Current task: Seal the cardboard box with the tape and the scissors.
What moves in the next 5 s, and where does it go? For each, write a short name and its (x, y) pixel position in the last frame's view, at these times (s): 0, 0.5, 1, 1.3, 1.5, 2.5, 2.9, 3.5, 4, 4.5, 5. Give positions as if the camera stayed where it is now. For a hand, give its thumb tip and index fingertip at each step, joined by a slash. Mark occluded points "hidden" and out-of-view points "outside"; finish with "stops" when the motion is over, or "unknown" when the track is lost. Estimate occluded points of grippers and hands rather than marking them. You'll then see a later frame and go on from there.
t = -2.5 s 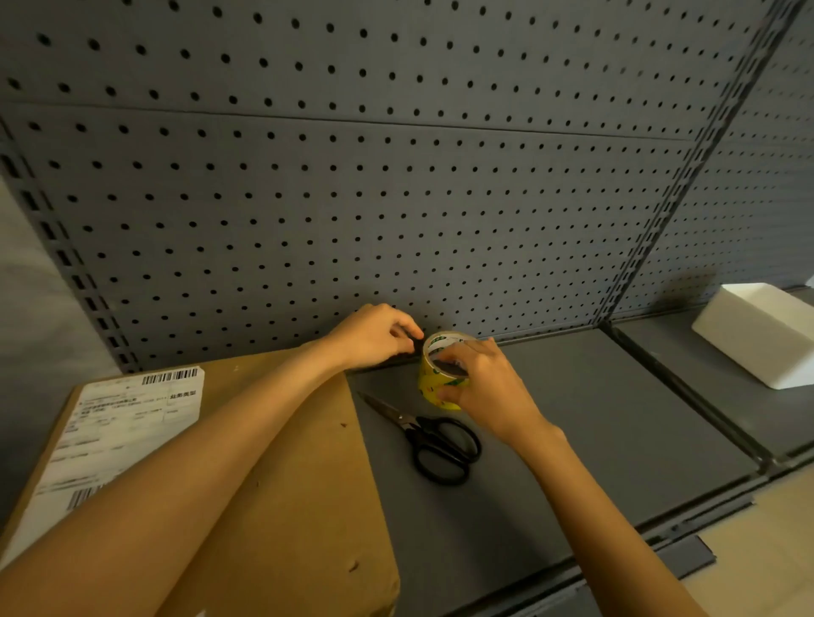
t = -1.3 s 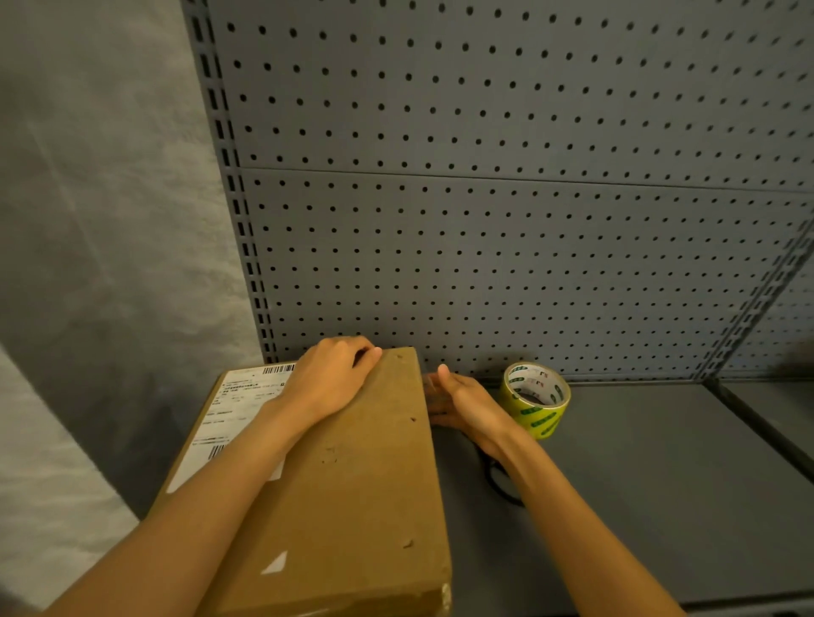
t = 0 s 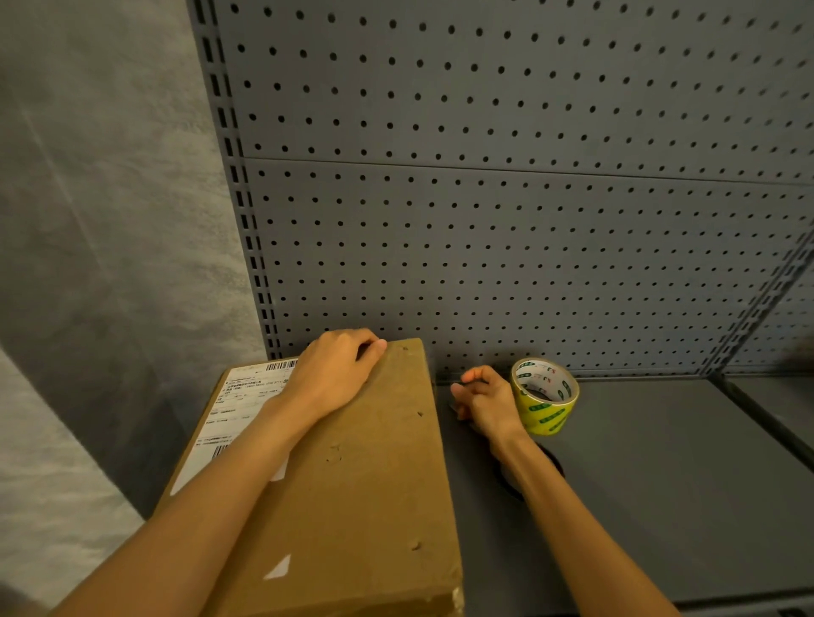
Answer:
left hand: (384, 338)/(384, 344) (386, 343)/(384, 348) (385, 341)/(383, 346) (387, 342)/(385, 346) (391, 347)/(388, 348) (389, 344)/(386, 347) (396, 348)/(387, 353) (387, 343)/(375, 359) stops
right hand: (454, 390)/(461, 387) (447, 344)/(424, 366) (434, 367)/(435, 378) (433, 381)/(437, 383) (441, 384)/(446, 385) (441, 376)/(446, 352) (417, 370)/(431, 352) (417, 385)/(404, 397) (398, 390)/(415, 350) (399, 389)/(401, 369) (399, 418)/(395, 383)

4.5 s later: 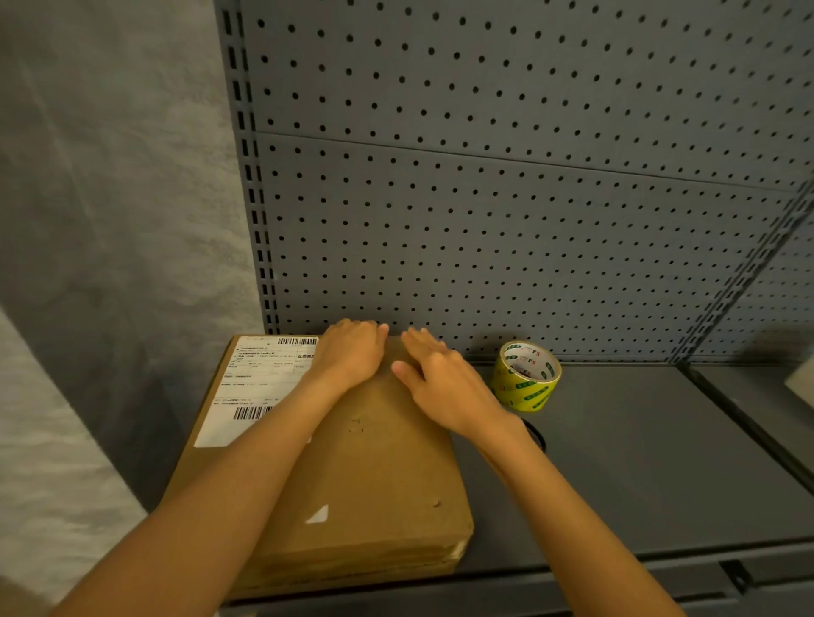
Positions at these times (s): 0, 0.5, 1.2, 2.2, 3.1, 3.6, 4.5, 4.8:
cardboard box with white label: (328, 452) (332, 453) (331, 453) (325, 453) (329, 443) (331, 444) (334, 432) (327, 433)
left hand: (384, 321)/(375, 343) (383, 319)/(374, 339) (385, 321)/(374, 338) (380, 381)/(400, 347) (378, 363)/(379, 326) (379, 364)/(381, 324) (382, 356)/(385, 322) (385, 321)/(375, 338)
right hand: (397, 362)/(398, 346) (397, 389)/(393, 357) (404, 361)/(425, 332) (406, 365)/(392, 379) (397, 362)/(400, 342) (392, 376)/(395, 351) (409, 365)/(408, 364) (444, 347)/(445, 345)

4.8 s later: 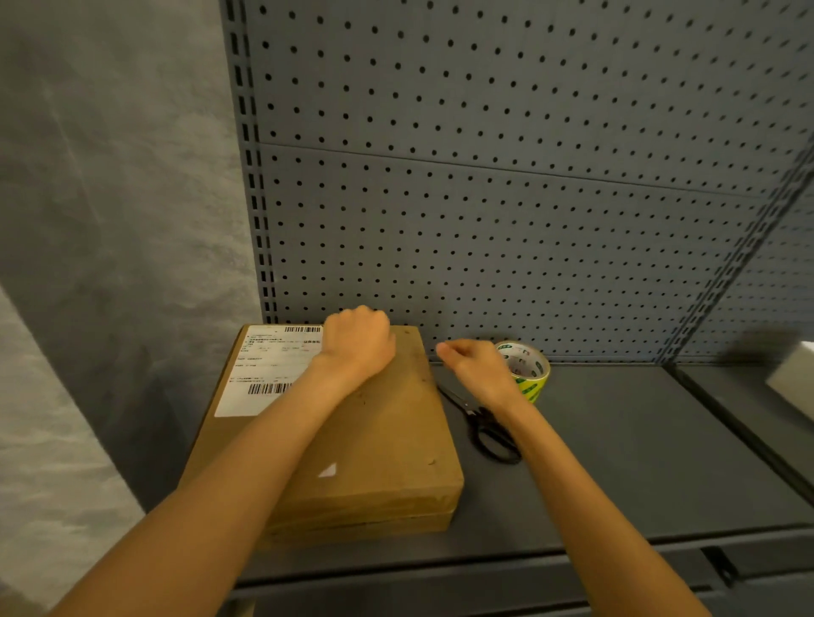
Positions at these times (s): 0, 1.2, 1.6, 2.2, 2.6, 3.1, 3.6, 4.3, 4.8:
yellow-green tape roll: (523, 369) (460, 341) (462, 339) (461, 337) (459, 334) (460, 335) (466, 337) stops
left hand: (381, 322)/(371, 338) (453, 352)/(444, 309) (455, 350)/(446, 306) (455, 341)/(442, 299) (450, 330)/(440, 299) (449, 329)/(443, 312) (462, 356)/(455, 307) (454, 357)/(451, 309) (454, 343)/(451, 308)
right hand: (437, 345)/(438, 344) (479, 369)/(472, 347) (478, 368)/(472, 348) (477, 365)/(472, 344) (471, 358)/(468, 337) (465, 357)/(463, 336) (471, 341)/(465, 345) (480, 367)/(470, 368) (474, 360)/(478, 368)

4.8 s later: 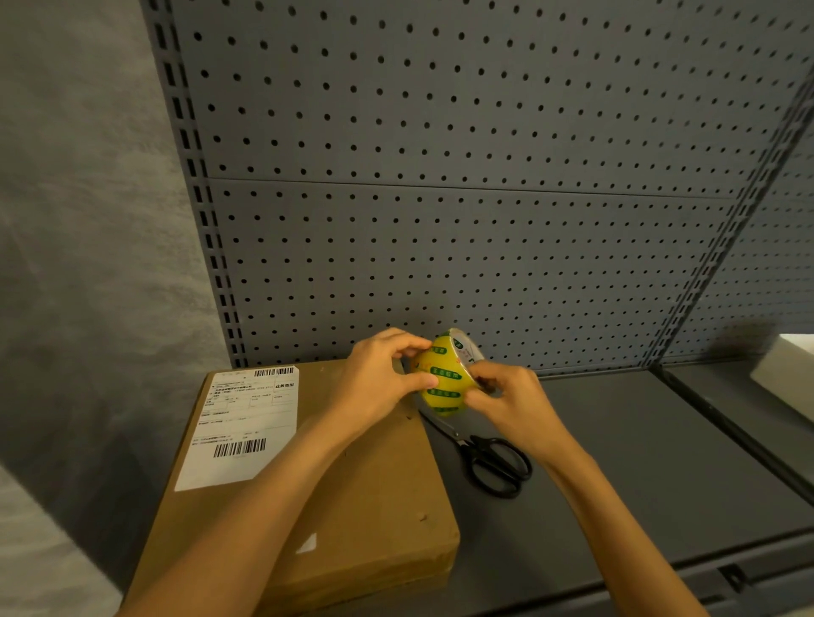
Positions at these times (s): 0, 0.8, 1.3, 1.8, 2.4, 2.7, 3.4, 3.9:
left hand: (438, 376)/(431, 337) (446, 389)/(446, 367) (449, 391)/(434, 324) (451, 404)/(442, 330) (451, 385)/(441, 327) (445, 371)/(440, 317) (442, 367)/(439, 355) (443, 370)/(444, 351)
right hand: (460, 391)/(466, 399) (460, 378)/(459, 394) (473, 365)/(459, 369) (466, 364)/(455, 356) (460, 379)/(440, 359) (461, 379)/(442, 351) (447, 391)/(436, 350) (446, 393)/(431, 355)

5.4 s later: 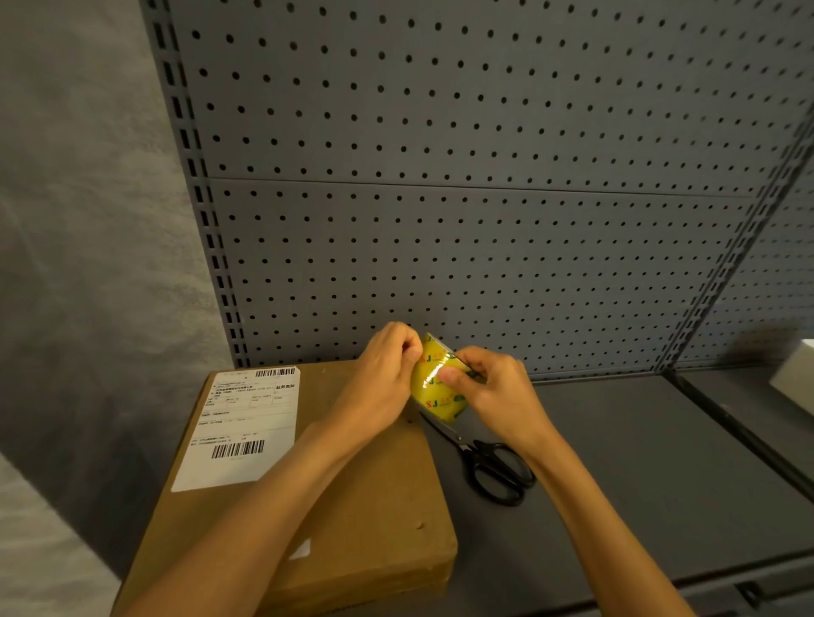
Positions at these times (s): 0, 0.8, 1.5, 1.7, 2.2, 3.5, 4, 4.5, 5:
yellow-green tape roll: (443, 379) (433, 367) (438, 361) (435, 365) (445, 357) (450, 363) (454, 368) (431, 389) (421, 388)
left hand: (417, 343)/(418, 357) (403, 333)/(406, 345) (413, 335)/(412, 339) (406, 333)/(407, 344) (407, 338)/(413, 350) (400, 353)/(405, 351) (396, 359)/(399, 361) (369, 397)/(374, 403) (367, 399)/(370, 398)
right hand: (438, 368)/(440, 378) (427, 358)/(436, 365) (433, 347)/(439, 355) (428, 347)/(435, 353) (432, 345)/(438, 341) (440, 380)/(457, 331) (440, 381)/(452, 328) (416, 392)/(410, 334) (455, 367)/(399, 325)

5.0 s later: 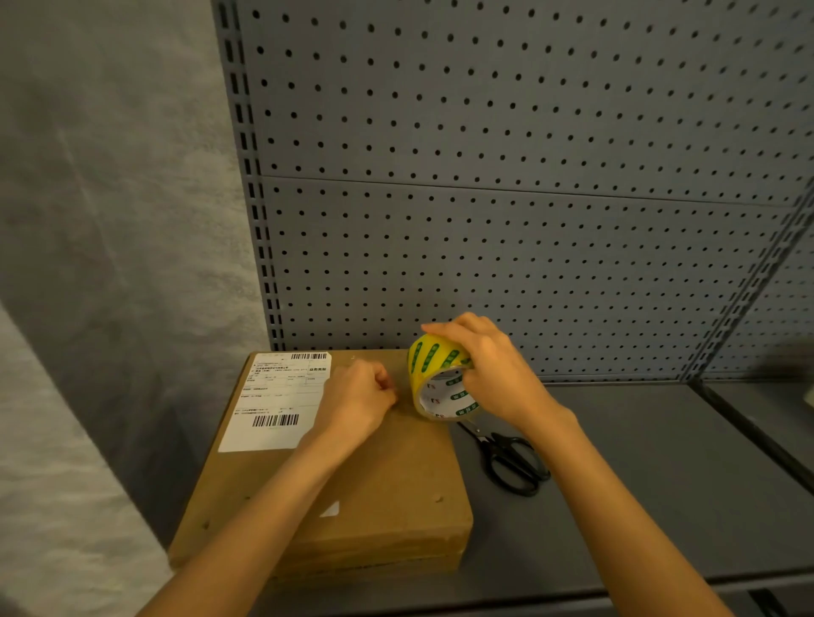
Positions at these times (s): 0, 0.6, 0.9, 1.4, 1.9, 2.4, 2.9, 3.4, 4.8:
yellow-green tape roll: (444, 378) (437, 378) (440, 378) (440, 378) (443, 372) (448, 375) (490, 392) (487, 407) (521, 414)
left hand: (392, 385)/(395, 384) (392, 382)/(386, 373) (396, 400)/(394, 382) (386, 374)/(381, 354) (426, 416)/(410, 370) (429, 422)/(411, 375) (429, 426)/(409, 377) (431, 428)/(411, 377) (454, 424)/(455, 384)
right hand: (477, 359)/(426, 317) (466, 360)/(417, 321) (467, 360)/(419, 322) (466, 362)/(417, 321) (458, 370)/(473, 312) (480, 373)/(464, 332) (530, 394)/(509, 348) (521, 409)/(503, 368) (554, 411)/(534, 366)

